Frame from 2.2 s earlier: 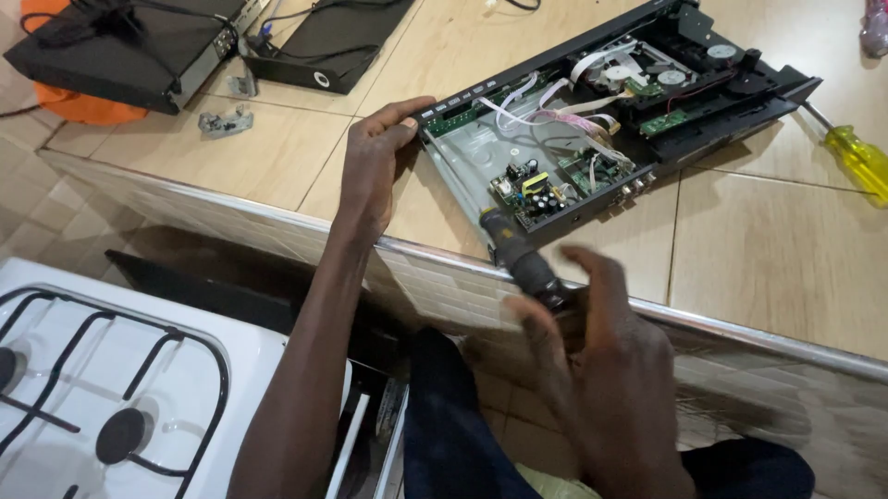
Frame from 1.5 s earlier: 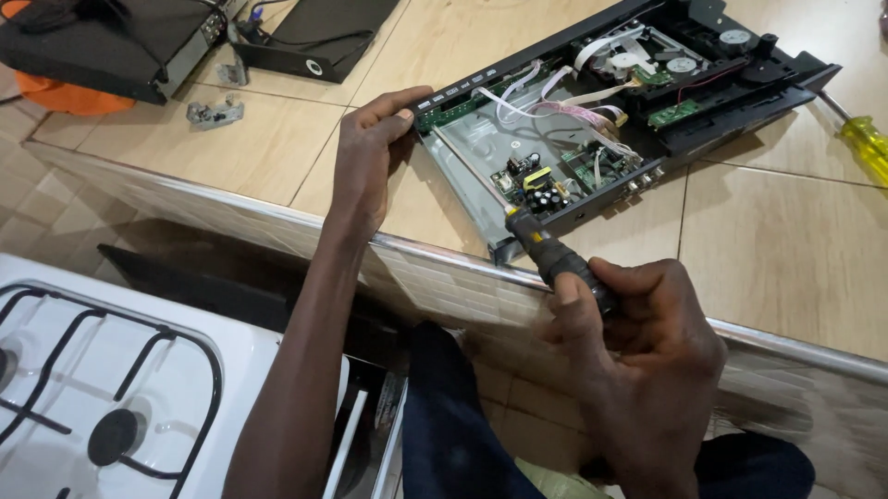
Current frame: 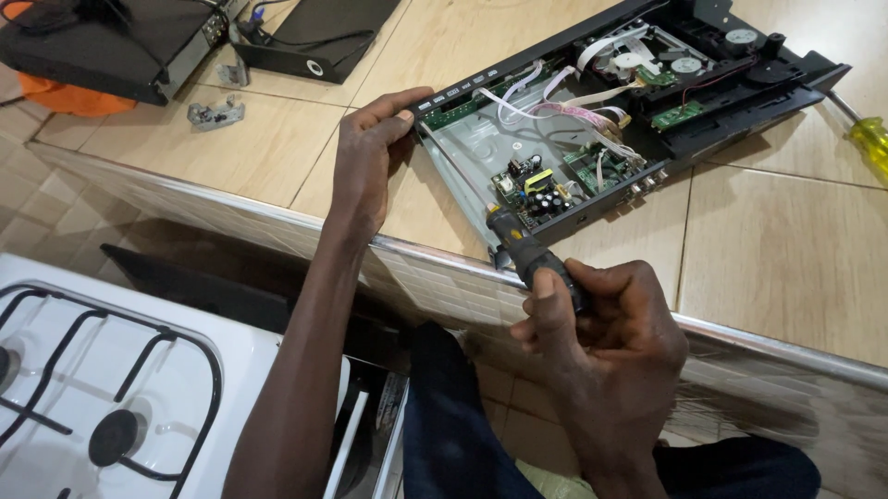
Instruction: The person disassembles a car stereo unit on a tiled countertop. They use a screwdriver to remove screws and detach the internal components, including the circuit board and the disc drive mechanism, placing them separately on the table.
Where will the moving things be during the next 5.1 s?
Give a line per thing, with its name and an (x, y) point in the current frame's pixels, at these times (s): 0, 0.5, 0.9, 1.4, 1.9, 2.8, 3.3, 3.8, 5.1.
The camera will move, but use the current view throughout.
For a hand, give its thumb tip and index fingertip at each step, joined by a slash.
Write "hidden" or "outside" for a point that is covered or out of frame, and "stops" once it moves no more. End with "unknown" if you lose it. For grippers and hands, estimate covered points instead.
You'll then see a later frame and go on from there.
right hand: (542, 276)/(564, 285) (542, 275)/(563, 278) (547, 315)/(516, 311) (521, 300)/(527, 291) (521, 299)/(542, 273) (519, 302)/(502, 289) (551, 279)/(582, 310) (539, 267)/(563, 308) (514, 284)/(555, 305)

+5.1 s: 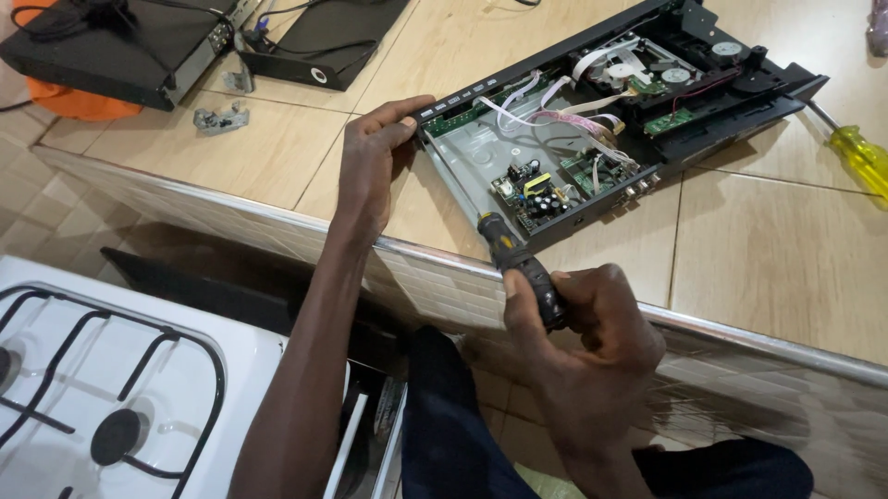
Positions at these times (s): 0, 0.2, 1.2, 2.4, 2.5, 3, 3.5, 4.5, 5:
black-handled long screwdriver: (493, 229) (491, 228) (490, 233) (511, 224) stops
right hand: (513, 280)/(553, 300) (510, 287)/(553, 301) (478, 322)/(542, 250) (536, 279)/(536, 238) (539, 283)/(536, 241) (534, 281)/(538, 239) (541, 282)/(545, 244) (542, 283)/(550, 244) (543, 283)/(552, 248)

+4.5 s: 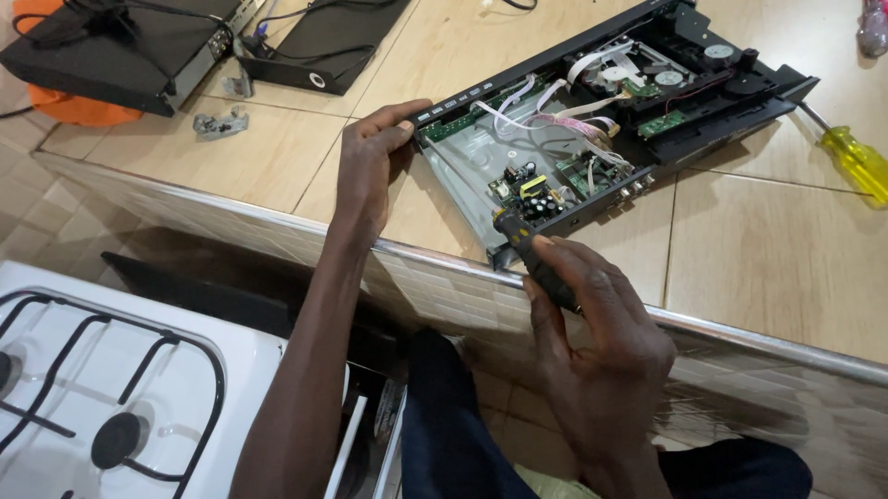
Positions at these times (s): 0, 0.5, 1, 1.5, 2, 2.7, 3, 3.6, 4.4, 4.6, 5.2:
black-handled long screwdriver: (506, 225) (509, 225) (513, 228) (535, 236) (688, 284) outside outside outside (788, 216) (789, 221) (800, 222)
narrow green circuit board with ribbon cables: (479, 111) (479, 111) (479, 111) (479, 111) (479, 111) (479, 111) (479, 111) (477, 97) (475, 83) (476, 80) (482, 71)
left hand: (410, 132)/(433, 103) (410, 133)/(432, 104) (407, 132)/(432, 103) (398, 132)/(408, 90) (489, 174)/(482, 116) (884, 213)/(887, 204) outside (642, 71)/(672, 63) (456, 106)/(465, 90) (432, 100)/(456, 87) (472, 93)/(468, 81)
right hand: (535, 282)/(542, 243) (536, 281)/(543, 246) (538, 282)/(548, 247) (572, 305)/(596, 263) (764, 361)/(788, 310) outside outside outside (886, 265)/(853, 256) (885, 274)/(854, 262) outside/(862, 277)

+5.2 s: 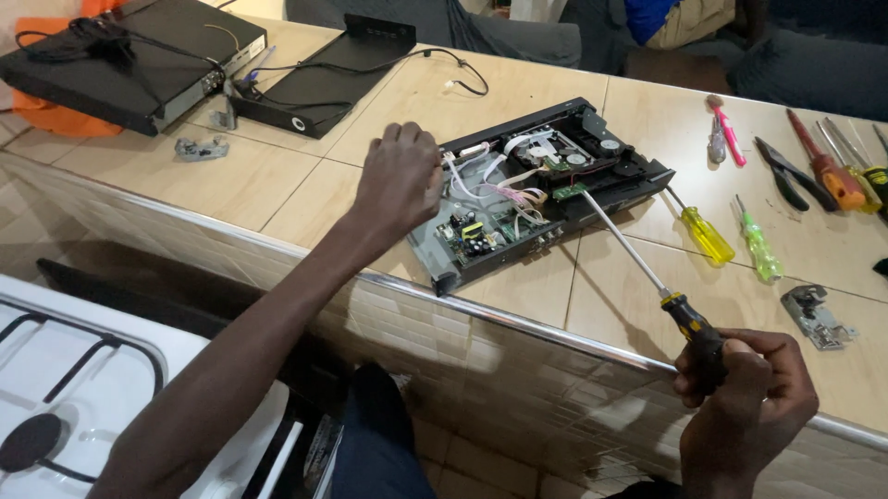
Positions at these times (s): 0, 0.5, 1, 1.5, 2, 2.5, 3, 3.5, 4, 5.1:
black-handled long screwdriver: (672, 302) (667, 299) (669, 300) (671, 300) (672, 252) (639, 68) (644, 74) (640, 86) (719, 70) (661, 144)
narrow green circuit board with ribbon cables: (443, 158) (451, 162) (453, 140) (445, 136) (457, 132) (464, 126) (469, 128) (472, 127) (506, 108) (487, 111)
left hand: (433, 173)/(431, 163) (443, 186)/(458, 161) (429, 166)/(460, 138) (425, 161)/(451, 130) (440, 155)/(457, 126) (445, 151)/(459, 125) (449, 157)/(464, 128) (449, 148)/(467, 127) (486, 122)/(507, 104) (466, 127)/(482, 111)
right hand: (738, 346)/(713, 348) (730, 339)/(710, 342) (729, 342)/(709, 346) (733, 338)/(712, 345) (742, 285)/(709, 296) (702, 10)/(674, 41) (708, 10)/(673, 45) (707, 26)/(679, 64) (809, 18)/(777, 45) (661, 144)/(660, 143)

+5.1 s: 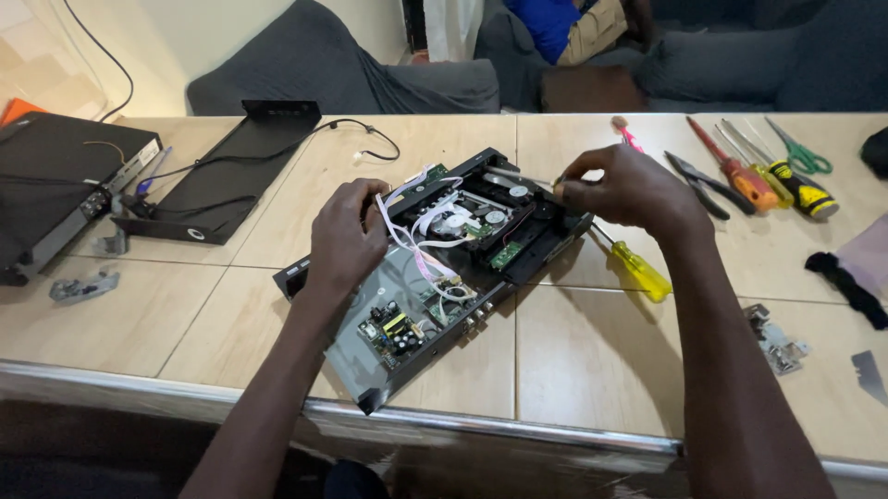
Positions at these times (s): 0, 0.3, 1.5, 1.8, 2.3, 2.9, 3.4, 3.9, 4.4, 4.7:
black-handled long screwdriver: (563, 190) (567, 201) (571, 203) (577, 204) (573, 205) (609, 171) (615, 211) (617, 219) stops
translucent yellow screwdriver: (622, 251) (622, 251) (622, 251) (622, 251) (622, 251) (622, 251) (622, 251) (652, 225) (587, 175) (579, 178)
narrow green circuit board with ribbon cables: (391, 193) (396, 191) (394, 198) (396, 199) (400, 199) (400, 195) (393, 208) (401, 206) stops
left hand: (376, 210)/(389, 191) (376, 212)/(392, 193) (379, 214)/(399, 198) (380, 214)/(400, 198) (381, 216)/(401, 200) (381, 212)/(400, 189) (372, 228)/(401, 202) (364, 238)/(406, 210) stops
right hand: (561, 193)/(563, 188) (561, 195)/(561, 188) (562, 198)/(559, 180) (568, 198)/(568, 182) (567, 200)/(563, 186) (593, 168)/(595, 156) (608, 215)/(615, 197) (645, 234)/(654, 219) (577, 172)/(571, 174) (573, 173)/(567, 179)

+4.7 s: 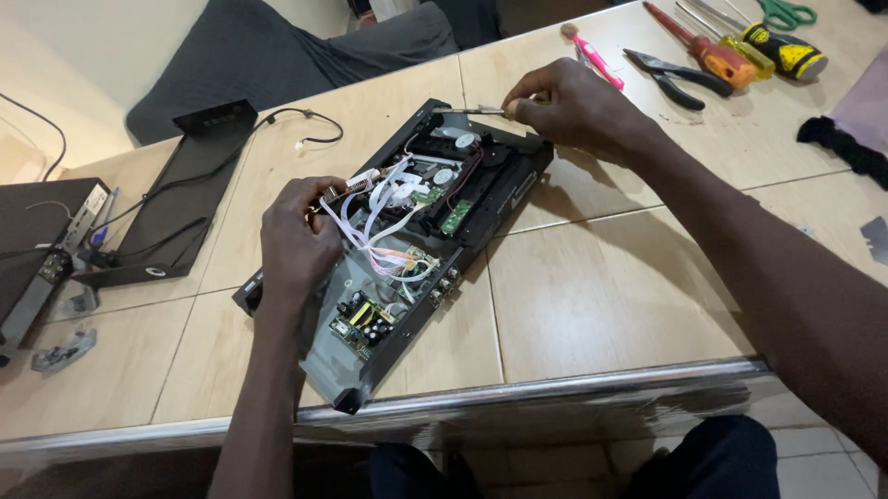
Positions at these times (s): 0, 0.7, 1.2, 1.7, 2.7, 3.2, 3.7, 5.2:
translucent yellow screwdriver: (518, 111) (437, 32) (427, 41) (457, 36) (459, 135) (471, 120) (453, 112) (423, 142)
narrow green circuit board with ribbon cables: (343, 191) (342, 193) (343, 198) (342, 201) (337, 203) (340, 208) (333, 201) (323, 199)
black disc drive mechanism: (444, 184) (444, 184) (444, 184) (444, 184) (453, 198) (486, 214) (474, 204) (474, 204)
left hand: (315, 233)/(348, 192) (313, 236)/(350, 197) (315, 240)/(347, 200) (320, 237)/(345, 205) (314, 235)/(338, 209) (313, 234)/(331, 213) (305, 239)/(325, 216) (296, 221)/(318, 201)
right hand: (511, 107)/(509, 115) (423, 30)/(446, 9) (433, 14)/outside outside (423, 156)/(443, 149) (475, 160)/(508, 162) (448, 129)/(437, 125) (417, 154)/(414, 149)

